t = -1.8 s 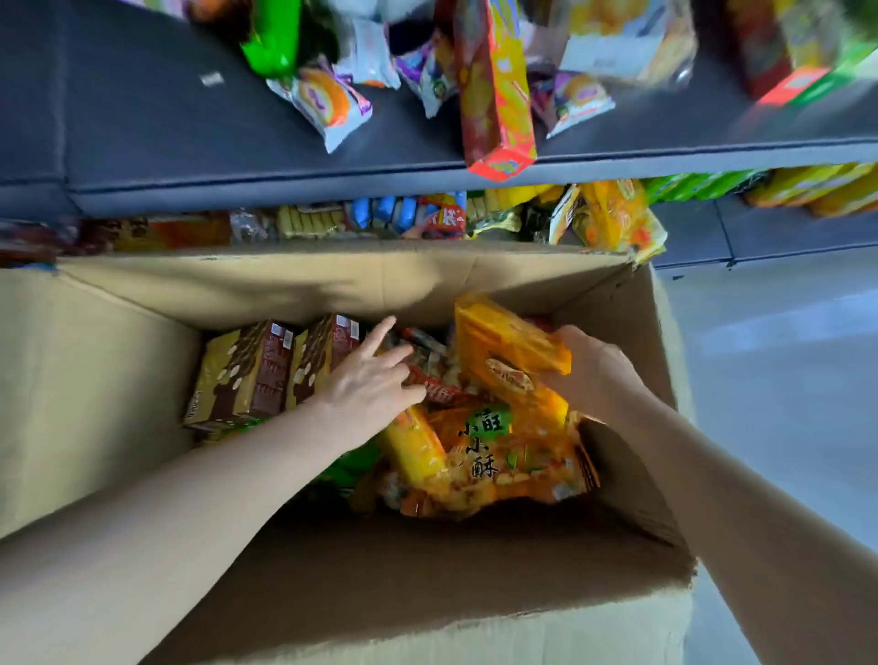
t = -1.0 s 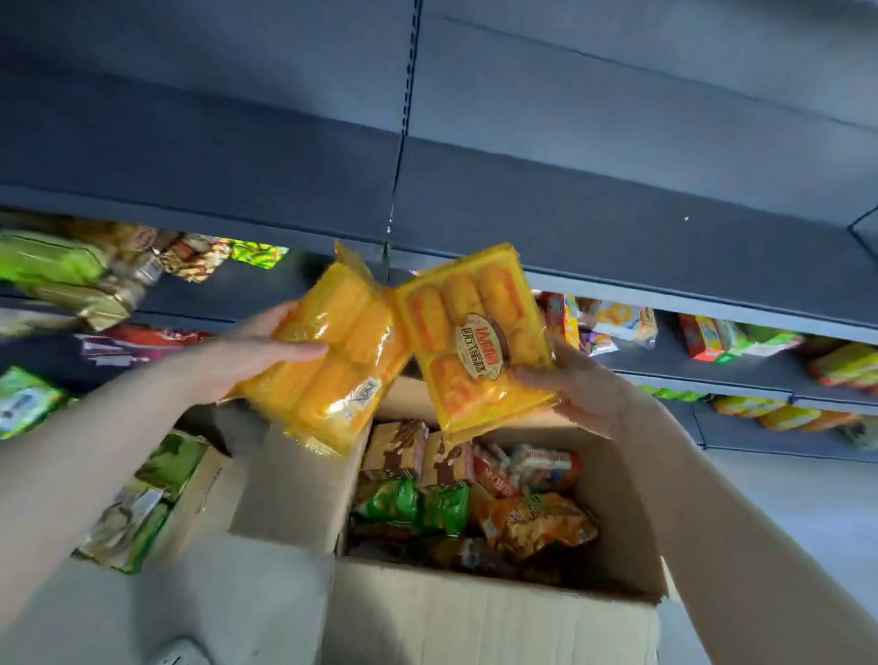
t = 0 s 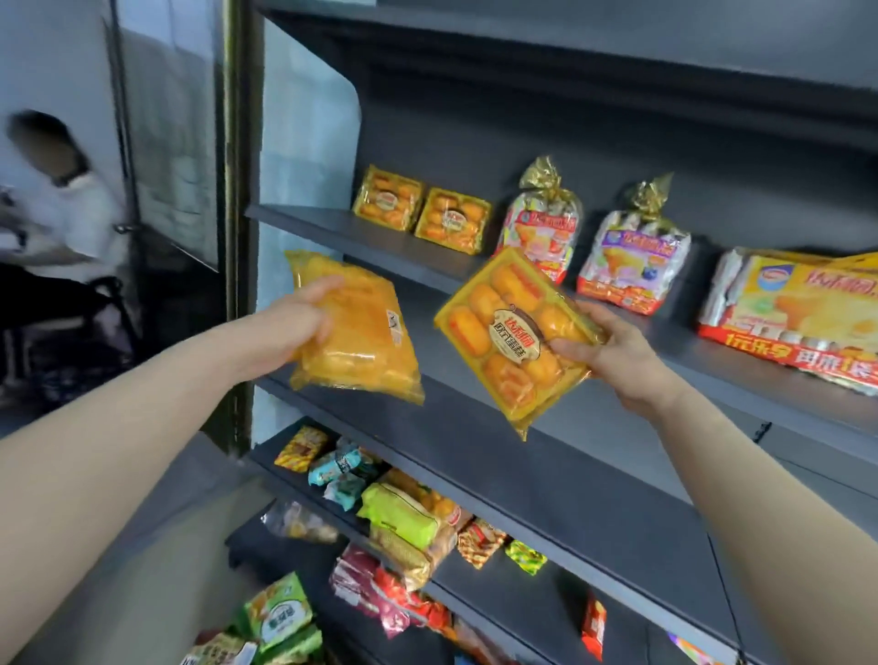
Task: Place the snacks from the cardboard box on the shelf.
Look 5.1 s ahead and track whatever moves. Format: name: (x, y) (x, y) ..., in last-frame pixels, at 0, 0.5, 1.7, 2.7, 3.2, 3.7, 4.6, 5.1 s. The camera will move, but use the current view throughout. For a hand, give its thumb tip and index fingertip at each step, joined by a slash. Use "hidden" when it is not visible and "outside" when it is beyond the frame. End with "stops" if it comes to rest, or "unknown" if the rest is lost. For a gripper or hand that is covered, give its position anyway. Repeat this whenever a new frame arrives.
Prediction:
yellow pack of small cakes: (517, 337) (471, 244) (391, 206) (384, 203) (380, 201) (380, 201) (380, 201) hidden
yellow pack of small cakes: (354, 333) (343, 221) (302, 166) (344, 161) (397, 187) (435, 204) (404, 194) hidden
left hand: (318, 340)/(353, 281) (315, 253)/(325, 190) (314, 162)/(311, 140) (341, 167)/(344, 187) (382, 196)/(383, 185) (414, 222)/(417, 203) (441, 240)/(453, 226) (577, 445)/(599, 427)
right hand: (551, 345)/(559, 309) (493, 240)/(506, 218) (401, 196)/(409, 175) (376, 181)/(391, 180) (434, 183)/(457, 183) (471, 216)/(495, 195) (500, 293)/(506, 273) (673, 561)/(695, 531)

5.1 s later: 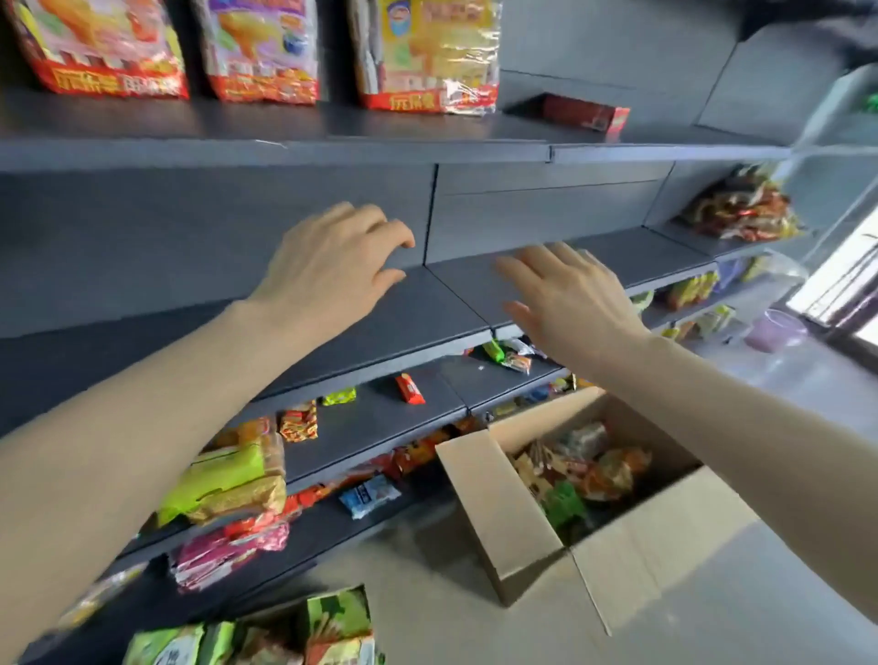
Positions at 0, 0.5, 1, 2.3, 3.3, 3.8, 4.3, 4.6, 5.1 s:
brown and gold wafer roll box: hidden (544, 466) (544, 466) (543, 473) (527, 472) (528, 471) (530, 471) (546, 474) (560, 505)
brown and gold wafer roll box: hidden (596, 442) hidden (521, 459) (523, 449) (526, 444) (530, 439) (539, 440) (539, 440)
green rice cracker bag: (567, 499) (567, 499) (567, 499) (567, 499) (567, 499) (548, 487) (561, 490) (605, 458) (608, 471)
orange rice cracker bag: (613, 473) (613, 473) (613, 473) (619, 457) (616, 442) (626, 431) stops
left hand: (403, 267)/(407, 236) (599, 394)/(600, 370) (574, 444)/(578, 429) (541, 463)/(550, 456) (523, 467)/(532, 461) unknown
right hand: (513, 303)/(511, 271) (686, 414)/(678, 389) (664, 471)/(659, 454) (621, 478)/(632, 452) (610, 476)/(601, 450) (556, 499)/(571, 484) (578, 488)/(577, 484) (610, 449)/(615, 452) (617, 459)/(624, 461)

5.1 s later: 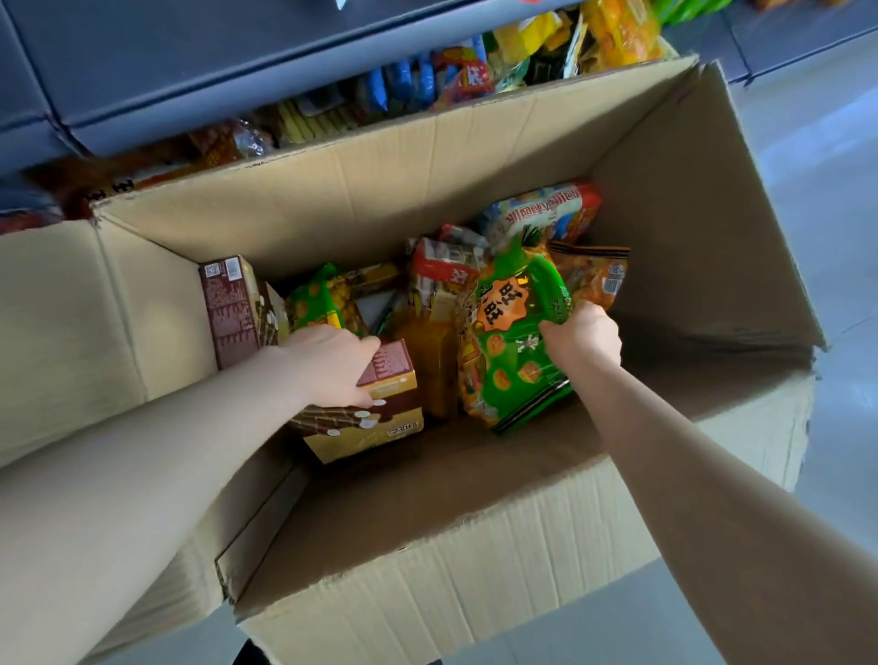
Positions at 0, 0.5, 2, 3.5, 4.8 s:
yellow pack of small cakes: hidden hidden hidden (338, 290) (528, 200)
brown and gold wafer roll box: (359, 404) (351, 408) (275, 276) (340, 359) (417, 287)
green rice cracker bag: (514, 333) (543, 305) (597, 276) stops
green rice cracker bag: (324, 308) (324, 308) (400, 338) (443, 312) (443, 312)
left hand: (381, 398)/(376, 341) (368, 378)/(352, 322) (240, 280)/(179, 237) (333, 361)/(267, 320) (406, 266)/(335, 253)
right hand: (547, 315)/(567, 315) (593, 289)/(590, 278) (455, 332)/(459, 306) (375, 297)/(365, 275) (573, 184)/(575, 189)

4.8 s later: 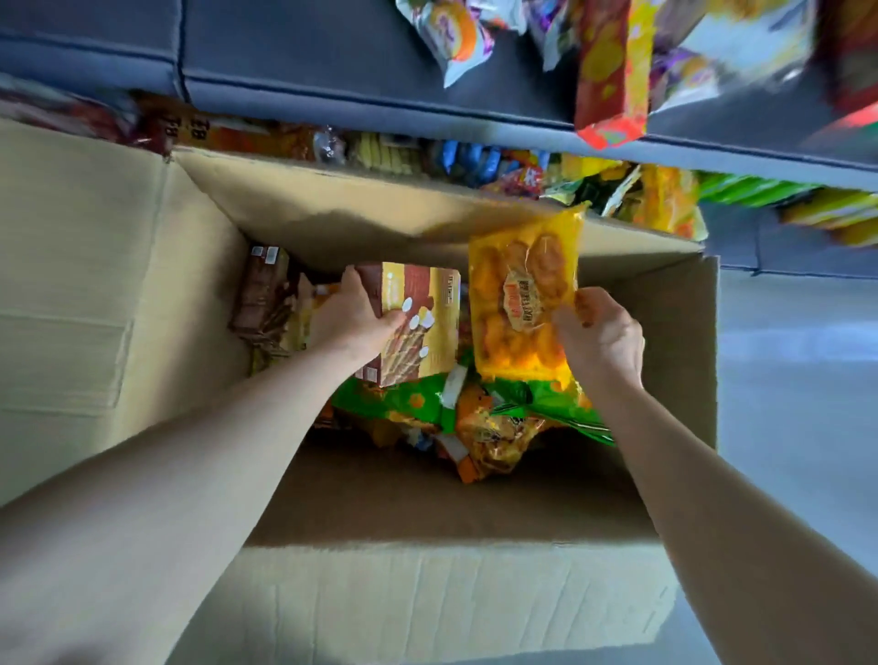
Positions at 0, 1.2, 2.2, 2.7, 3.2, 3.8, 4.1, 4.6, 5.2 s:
yellow pack of small cakes: (524, 298) (286, 327) (308, 324) (290, 323) (242, 337) hidden hidden hidden hidden
yellow pack of small cakes: (385, 415) (385, 415) (393, 394) (377, 387) (433, 356) (575, 216) hidden hidden hidden
brown and gold wafer roll box: (407, 322) (454, 308) (454, 308) (454, 308) (454, 308) (454, 308) (454, 308) hidden hidden
green rice cracker bag: (398, 398) (379, 365) (365, 294) (365, 294) (365, 294) (365, 294) (365, 294) (365, 294) hidden
left hand: (404, 304)/(351, 266) (280, 330)/(244, 297) (305, 327)/(281, 290) (289, 321)/(258, 284) (230, 331)/(175, 292) unknown
right hand: (565, 302)/(566, 306) (397, 385)/(453, 389) (391, 393)/(409, 359) (386, 406)/(395, 371) (423, 404)/(460, 389) unknown

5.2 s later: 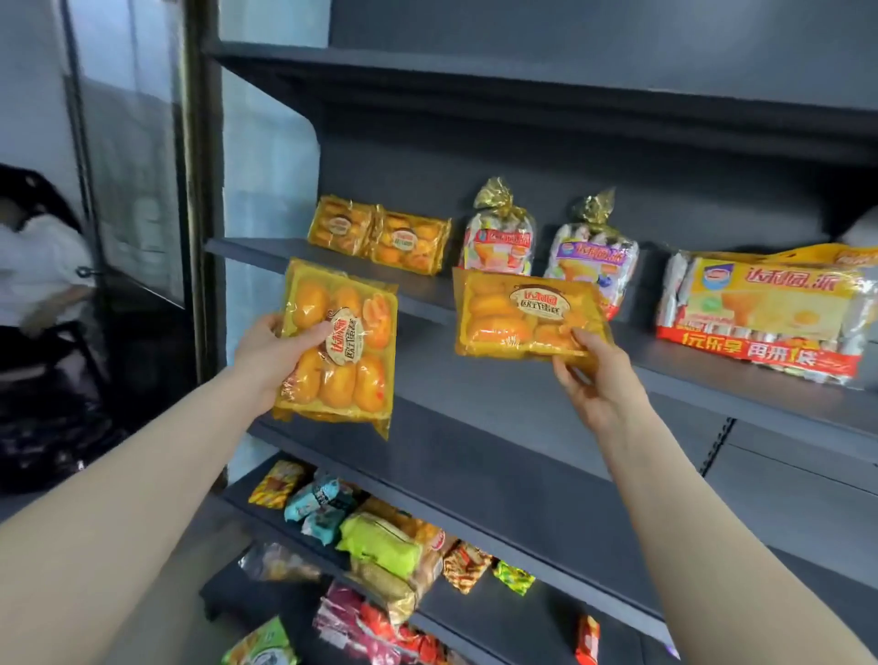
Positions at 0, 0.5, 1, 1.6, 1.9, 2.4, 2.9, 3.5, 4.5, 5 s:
yellow pack of small cakes: (339, 343) (296, 254) (252, 213) (255, 201) (267, 204) (329, 191) (370, 223) (397, 237) stops
yellow pack of small cakes: (531, 315) (435, 232) (362, 222) (342, 228) (339, 226) (328, 222) stops
left hand: (339, 322)/(309, 318) (292, 237)/(271, 237) (246, 197)/(243, 205) (250, 188)/(252, 198) (263, 189)/(265, 195) (321, 173)/(321, 164) (362, 204)/(370, 175) (356, 257)/(371, 244) (351, 245)/(349, 223) (408, 280)/(418, 263)
right hand: (569, 331)/(579, 333) (468, 256)/(480, 225) (374, 236)/(380, 214) (337, 244)/(353, 230) (332, 205)/(343, 191) (366, 195)/(377, 188) (382, 231)/(404, 229) (412, 252)/(438, 239) (423, 265)/(444, 259) (466, 309)/(477, 294)

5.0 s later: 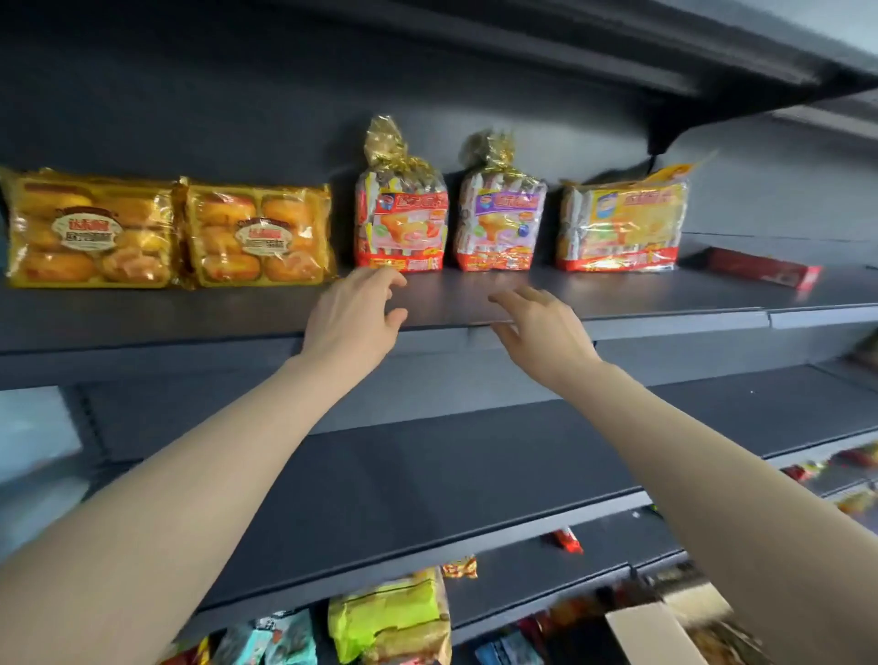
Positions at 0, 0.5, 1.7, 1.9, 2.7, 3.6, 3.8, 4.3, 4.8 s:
green rice cracker bag: hidden (704, 662) (704, 662) (704, 662) (704, 662) outside outside (736, 660) outside
left hand: (405, 309)/(403, 278) (767, 475)/(758, 447) (742, 663)/(742, 654) outside/(719, 662) outside/(710, 661) (775, 640)/(738, 656) (781, 633)/(747, 648) (780, 632)/(739, 637) outside
right hand: (500, 323)/(494, 296) outside/(856, 483) outside outside outside/(735, 634) outside outside outside outside

